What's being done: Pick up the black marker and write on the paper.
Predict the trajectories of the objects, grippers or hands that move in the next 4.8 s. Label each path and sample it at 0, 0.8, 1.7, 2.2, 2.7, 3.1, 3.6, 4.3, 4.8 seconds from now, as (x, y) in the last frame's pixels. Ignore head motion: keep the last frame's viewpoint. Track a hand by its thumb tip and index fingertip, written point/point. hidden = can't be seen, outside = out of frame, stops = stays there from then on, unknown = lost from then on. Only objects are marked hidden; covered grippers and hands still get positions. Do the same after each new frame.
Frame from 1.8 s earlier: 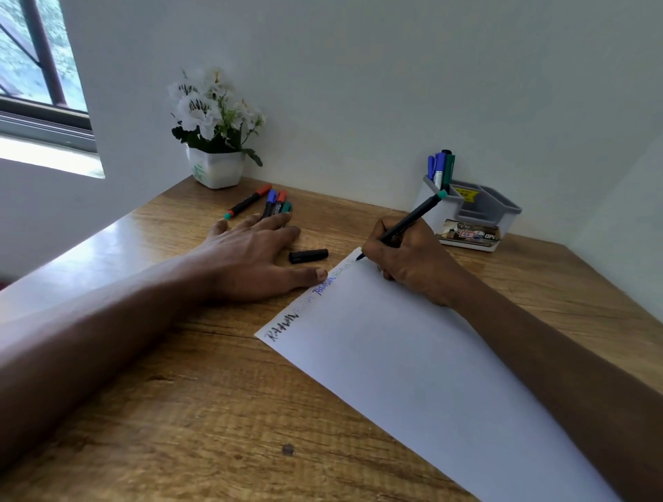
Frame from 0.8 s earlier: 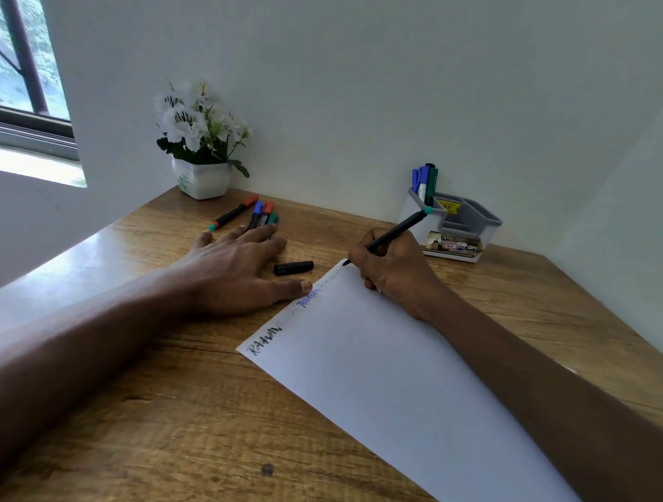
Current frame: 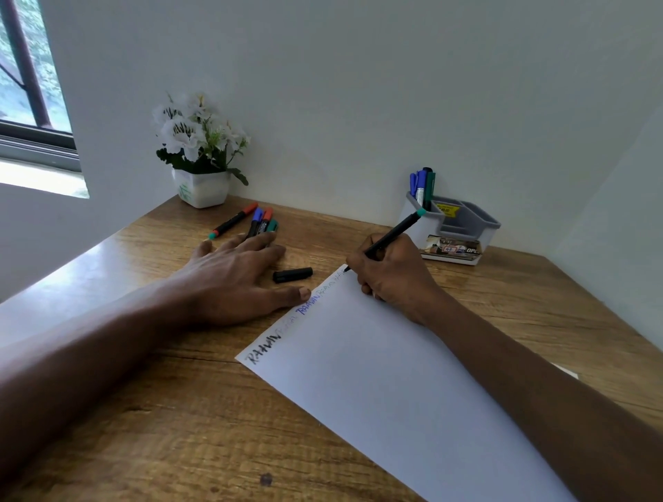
black marker: (390, 238) (388, 239) (397, 235) (398, 234) (373, 248) (367, 245) (378, 244) (395, 224) (522, 163)
black marker cap: (293, 274) (293, 274) (290, 239) (305, 247) (312, 256) (316, 261) (321, 250) (414, 189) (558, 129)
left hand: (311, 291)/(287, 246) (309, 289)/(288, 247) (280, 242)/(286, 234) (293, 249)/(298, 246) (304, 262)/(308, 253) (307, 269)/(311, 259) (314, 269)/(309, 242) (312, 299)/(300, 251) (305, 297)/(304, 251)
right hand: (350, 255)/(358, 264) (351, 253)/(356, 260) (365, 232)/(357, 227) (371, 233)/(357, 236) (341, 244)/(347, 248) (332, 243)/(336, 256) (347, 239)/(340, 244) (392, 225)/(404, 189) (519, 166)/(579, 115)

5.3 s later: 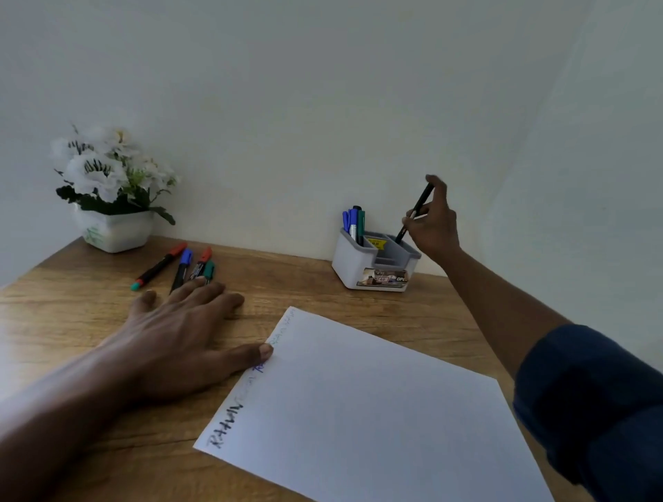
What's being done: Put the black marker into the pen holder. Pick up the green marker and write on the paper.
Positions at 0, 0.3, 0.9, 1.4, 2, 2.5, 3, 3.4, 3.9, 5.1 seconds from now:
black marker: (413, 214) (402, 231) stops
black marker cap: (427, 191) (406, 220) (401, 222) stops
green marker: (207, 275) (207, 275) (207, 275) (211, 277) (264, 215) (305, 308) (293, 323) (280, 318) (297, 329) (303, 322)
green marker cap: (208, 269) (208, 269) (208, 269) (217, 263) (280, 181) (287, 294) (275, 316) (253, 310) (238, 307) (228, 309)
white paper sheet: (373, 409) (373, 409) (373, 409) (373, 409) (373, 409) (373, 409) (373, 409) (373, 409) (373, 409) (374, 383)
left hand: (266, 349)/(247, 292) (268, 347)/(248, 293) (268, 346)/(245, 292) (268, 344)/(243, 297) (268, 345)/(244, 293) (281, 334)/(274, 283) (261, 313)/(272, 295) (254, 310)/(261, 301) (224, 307)/(232, 291) (251, 332)/(210, 283)
right hand: (409, 217)/(428, 178) (401, 239)/(401, 215) (240, 249)/(238, 250) (209, 264)/(225, 259) (290, 178)/(288, 171) (292, 307)/(278, 274) (269, 325)/(259, 303) (271, 318)/(252, 295) (271, 334)/(270, 307) (287, 285)/(272, 268)

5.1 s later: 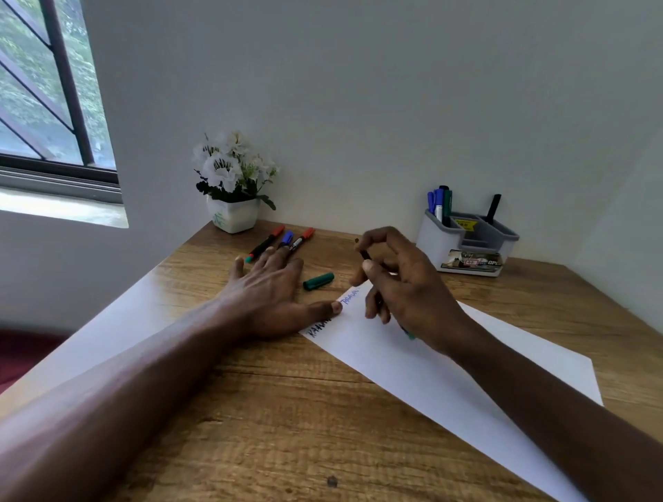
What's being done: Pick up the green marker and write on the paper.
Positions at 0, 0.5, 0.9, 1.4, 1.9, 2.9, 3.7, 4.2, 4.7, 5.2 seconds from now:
green marker: (383, 292) (399, 305) (388, 317) (377, 305) (380, 304) (387, 300) (389, 297) (391, 296) (388, 294) (404, 281)
left hand: (338, 301)/(304, 259) (341, 300)/(308, 256) (337, 301)/(306, 258) (337, 300)/(307, 263) (336, 299)/(307, 262) (336, 300)/(307, 264) (336, 299)/(307, 264) (337, 299)/(307, 265) (338, 298)/(307, 264) (323, 285)/(320, 274)
right hand: (370, 261)/(356, 245) (344, 288)/(329, 313) (335, 340)/(333, 324) (329, 330)/(335, 333) (331, 330)/(338, 333) (336, 323)/(344, 328) (336, 315)/(345, 322) (337, 308)/(348, 320) (337, 306)/(351, 318) (376, 261)/(343, 277)

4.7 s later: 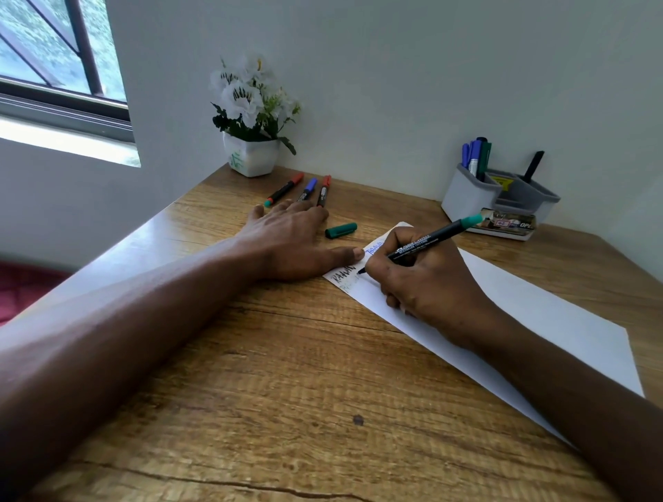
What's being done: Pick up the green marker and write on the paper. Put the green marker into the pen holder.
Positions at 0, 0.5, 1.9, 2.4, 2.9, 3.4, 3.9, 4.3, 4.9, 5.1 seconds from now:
green marker: (421, 244) (439, 232) (435, 229) (446, 220) (444, 221) (429, 221) (444, 208) (548, 153) (541, 170) (539, 169)
green marker cap: (341, 230) (350, 232) (369, 226) (377, 215) (388, 208) (422, 184) (455, 158) (591, 111) (550, 155) (546, 157)
left hand: (362, 248)/(328, 213) (346, 233)/(344, 222) (355, 225)/(355, 224) (366, 214)/(354, 217) (361, 215)/(353, 207) (359, 253)/(321, 203) (359, 253)/(324, 210) (365, 248)/(329, 210) stops
right hand: (364, 254)/(377, 266) (411, 207)/(371, 224) (393, 214)/(381, 226) (396, 205)/(397, 215) (407, 194)/(402, 201) (436, 180)/(413, 181) (445, 197)/(457, 158) (545, 145)/(627, 96) (536, 181)/(556, 142) (522, 161)/(560, 136)

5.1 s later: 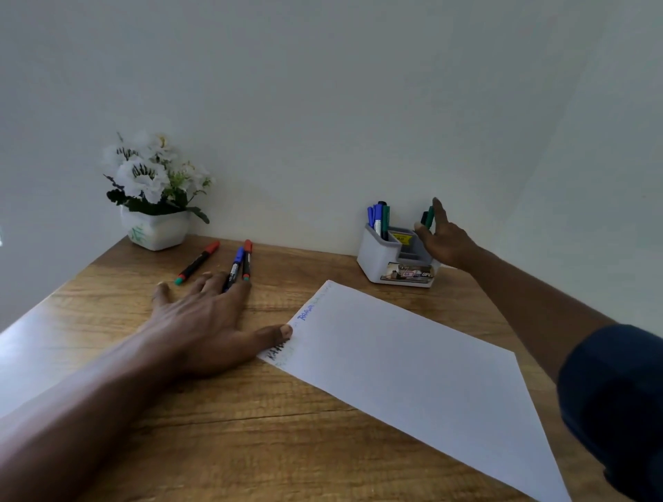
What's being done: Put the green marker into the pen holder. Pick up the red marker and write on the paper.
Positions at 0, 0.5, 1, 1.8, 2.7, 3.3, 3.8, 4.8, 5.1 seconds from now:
red marker: (247, 262) (247, 262) (250, 263) (339, 258) (314, 313) (327, 305) (349, 306) (351, 305) (342, 292)
red marker cap: (248, 246) (248, 246) (267, 244) (311, 239) (277, 302) (257, 307) (246, 305) stops
left hand: (289, 327)/(250, 277) (288, 327)/(249, 278) (288, 325)/(248, 274) (285, 313)/(253, 280) (270, 311)/(289, 291) (257, 307)/(249, 300) (277, 311)/(205, 269) (278, 329)/(211, 278) (278, 331)/(214, 275)
right hand: (414, 220)/(438, 199) (334, 238)/(331, 232) (244, 245)/(252, 242) (321, 249)/(313, 249) (292, 307)/(285, 307) (314, 309)/(302, 319) (338, 283)/(320, 271) (301, 333)/(298, 330) (295, 325)/(305, 331)

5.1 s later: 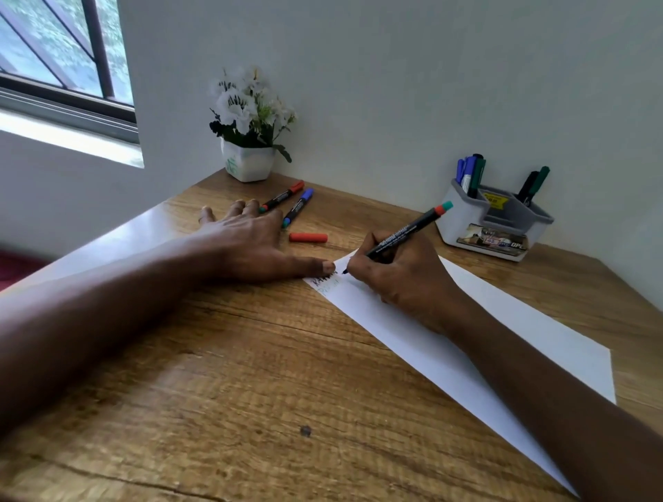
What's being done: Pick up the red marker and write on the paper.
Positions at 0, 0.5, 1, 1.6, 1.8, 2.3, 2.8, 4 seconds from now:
red marker: (401, 236) (396, 239) (400, 237) (402, 237) (405, 235) (404, 236) (408, 235) (428, 233)
left hand: (329, 262)/(286, 207) (330, 263)/(286, 208) (330, 263)/(286, 208) (327, 264)/(286, 207) (327, 263)/(286, 205) (330, 262)/(287, 205) (326, 263)/(285, 207) (326, 237)/(302, 195)
right hand: (347, 260)/(357, 269) (343, 264)/(351, 272) (346, 263)/(357, 271) (349, 260)/(358, 269) (350, 256)/(361, 268) (350, 257)/(363, 266) (355, 255)/(368, 266) (373, 235)/(368, 234)

